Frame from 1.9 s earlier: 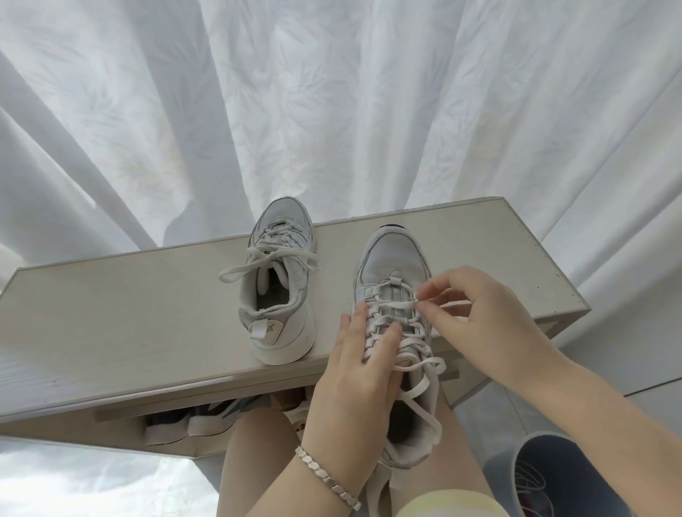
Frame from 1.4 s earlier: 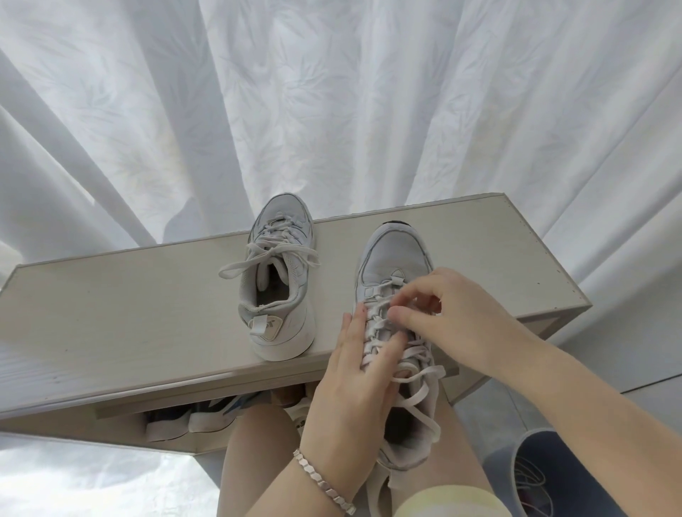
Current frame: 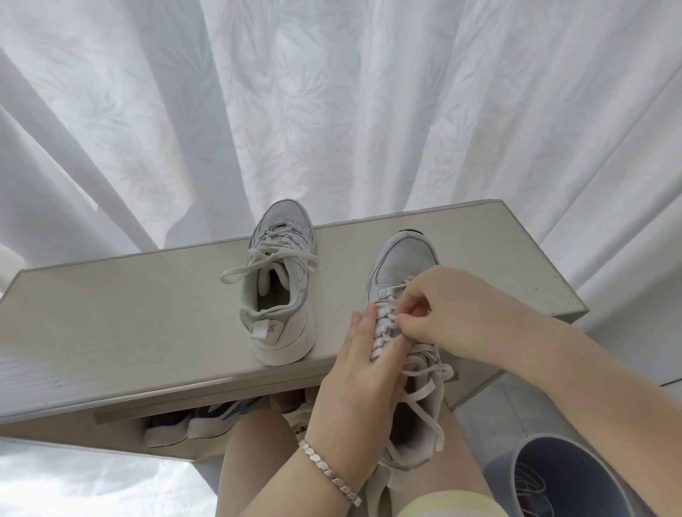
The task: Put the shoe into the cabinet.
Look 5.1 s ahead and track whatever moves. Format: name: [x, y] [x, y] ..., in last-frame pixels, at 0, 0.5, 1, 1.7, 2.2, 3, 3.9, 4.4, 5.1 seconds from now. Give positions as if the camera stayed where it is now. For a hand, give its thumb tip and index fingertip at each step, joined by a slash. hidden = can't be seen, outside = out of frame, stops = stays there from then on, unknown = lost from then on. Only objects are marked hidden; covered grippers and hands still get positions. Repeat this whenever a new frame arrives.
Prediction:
white lace-up sneaker: [405, 343] [407, 337] [407, 338] [405, 337] [408, 339] [409, 337] [401, 329] [408, 326] [409, 327]
left hand: [395, 357]/[414, 319] [398, 344]/[413, 317] [398, 356]/[414, 326] [389, 357]/[410, 324] [397, 354]/[415, 325] [405, 363]/[405, 335] [410, 341]/[404, 309] [405, 353]/[394, 330] [407, 352]/[394, 329]
right hand: [387, 307]/[387, 323] [391, 306]/[389, 318] [405, 300]/[418, 309] [423, 314]/[414, 312] [426, 331]/[417, 323] [404, 322]/[405, 327] [420, 334]/[419, 331] [413, 315]/[401, 304] [390, 321]/[389, 327]

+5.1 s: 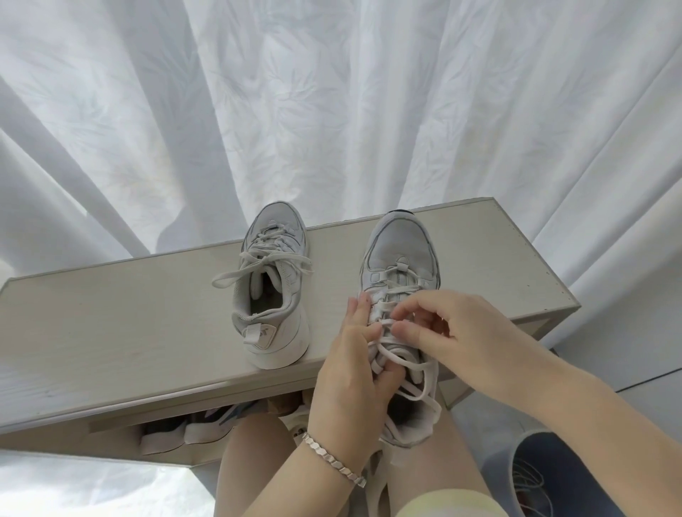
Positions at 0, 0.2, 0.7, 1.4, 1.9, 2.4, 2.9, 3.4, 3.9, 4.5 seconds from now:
white lace-up sneaker: [402, 327] [403, 328] [403, 327] [403, 325] [405, 327] [402, 325] [404, 327] [403, 326] [401, 326] [372, 293]
left hand: [401, 353]/[387, 330] [403, 354]/[391, 329] [410, 348]/[387, 322] [401, 352]/[384, 330] [402, 354]/[386, 332] [403, 347]/[382, 325] [403, 353]/[387, 330] [401, 348]/[381, 324] [398, 350]/[383, 326] [367, 307]/[359, 292]
right hand: [383, 323]/[382, 328] [385, 322]/[408, 331] [409, 315]/[424, 354] [438, 290]/[416, 332] [410, 323]/[413, 321] [407, 323]/[413, 339] [422, 322]/[414, 302] [419, 317]/[420, 324] [418, 315]/[411, 323] [389, 273]/[400, 256]

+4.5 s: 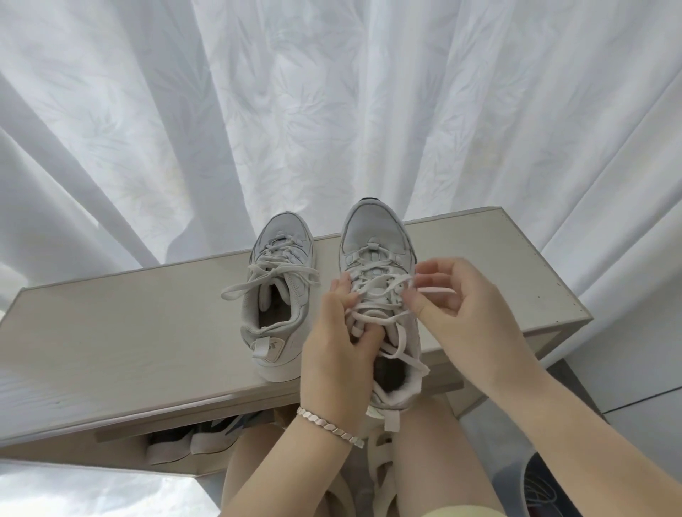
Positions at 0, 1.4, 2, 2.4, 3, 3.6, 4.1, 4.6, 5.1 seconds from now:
white lace-up sneaker: [380, 306] [403, 320] [408, 321] [398, 320] [399, 317] stops
left hand: [375, 319]/[368, 306] [404, 334]/[389, 316] [407, 334]/[392, 309] [389, 331]/[375, 308] [380, 328]/[374, 308] [391, 331]/[378, 308] [388, 325]/[376, 306] [400, 328]/[383, 303] [394, 324]/[384, 302]
right hand: [398, 286]/[409, 270] [356, 333]/[381, 326] [407, 310]/[415, 340] [413, 329]/[424, 350] [439, 335]/[436, 340] [425, 323]/[420, 324] [422, 318]/[426, 343] [408, 308]/[432, 337] [417, 306]/[426, 325]

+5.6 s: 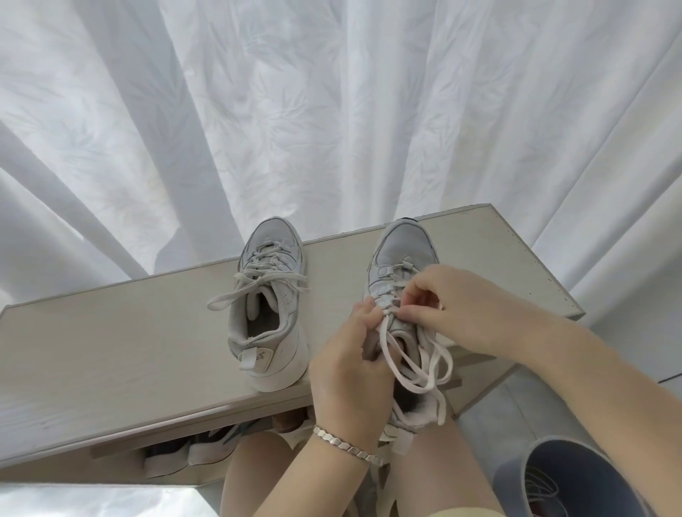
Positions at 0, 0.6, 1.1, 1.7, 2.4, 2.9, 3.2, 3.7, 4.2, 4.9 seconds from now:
white lace-up sneaker: [405, 325] [390, 325] [385, 326] [389, 330] [403, 324] [408, 324] [408, 325] [407, 325] [445, 323] [375, 307]
left hand: [391, 336]/[382, 307] [382, 307]/[378, 291] [365, 303]/[355, 298] [375, 316]/[374, 300] [389, 303]/[387, 290] [393, 302]/[394, 299] [386, 303]/[387, 300] [385, 302]/[391, 305] [384, 312]/[396, 321] [370, 272]/[379, 254]
right hand: [386, 305]/[397, 316] [402, 291]/[402, 304] [413, 286]/[405, 281] [381, 307]/[373, 332] [388, 326]/[402, 328] [423, 288]/[439, 313] [415, 309]/[437, 311] [421, 320]/[432, 333] [473, 315]/[463, 352] [386, 296]/[403, 317]

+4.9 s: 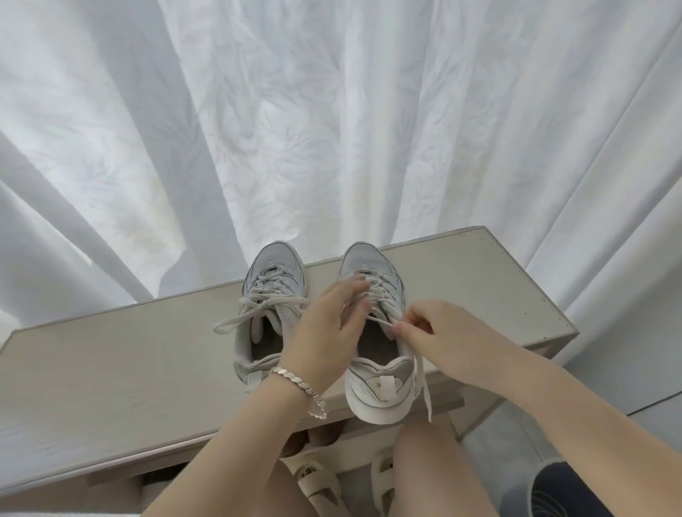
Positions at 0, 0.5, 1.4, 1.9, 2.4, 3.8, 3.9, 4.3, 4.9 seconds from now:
white lace-up sneaker: [376, 329] [377, 330] [386, 344] [383, 345] [389, 345] [379, 337] stops
left hand: [370, 296]/[379, 278] [370, 297]/[374, 284] [372, 294]/[368, 316] [329, 138]/[347, 164] [380, 210]/[389, 265] [289, 278]/[282, 262] [312, 277]/[321, 236] [358, 297]/[359, 293] [350, 277]/[337, 300]
right hand: [387, 318]/[403, 339] [403, 334]/[416, 363] [432, 269]/[460, 321] [392, 215]/[397, 225] [376, 229]/[367, 268] [443, 299]/[452, 310] [427, 304]/[454, 286] [387, 324]/[405, 325] [412, 267]/[417, 291]

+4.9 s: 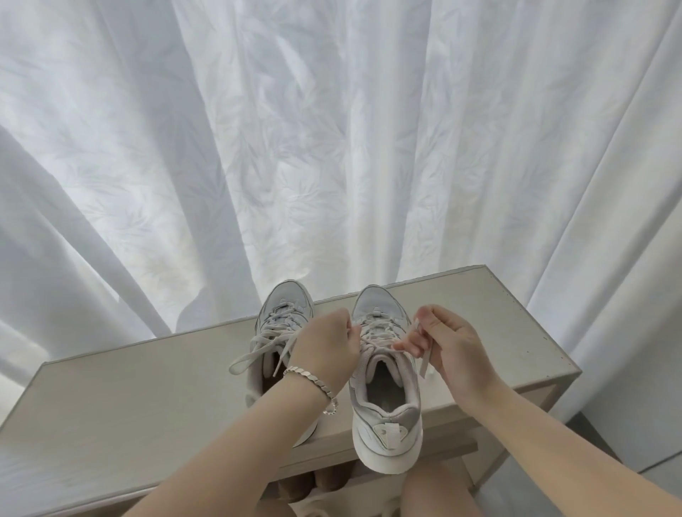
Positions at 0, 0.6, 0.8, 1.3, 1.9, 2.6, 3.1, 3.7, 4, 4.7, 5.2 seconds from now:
white lace-up sneaker: [385, 373] [387, 375] [387, 375] [387, 375] [387, 376] [393, 376] [403, 379] stops
left hand: [355, 315]/[343, 337] [365, 286]/[357, 281] [375, 304]/[376, 304] [392, 335]/[375, 337] [380, 334]/[372, 335] [338, 322]/[328, 337] [338, 327]/[327, 341] [339, 326]/[319, 343] [342, 315]/[335, 339] [398, 333]/[387, 331] [401, 347]/[390, 351]
right hand: [412, 306]/[416, 329] [363, 316]/[361, 342] [372, 306]/[365, 331] [375, 315]/[386, 297] [379, 337]/[377, 340] [426, 327]/[434, 351] [430, 326]/[462, 355] [452, 333]/[496, 358] [422, 362]/[417, 321] [416, 336]/[393, 321] [401, 331]/[397, 334]

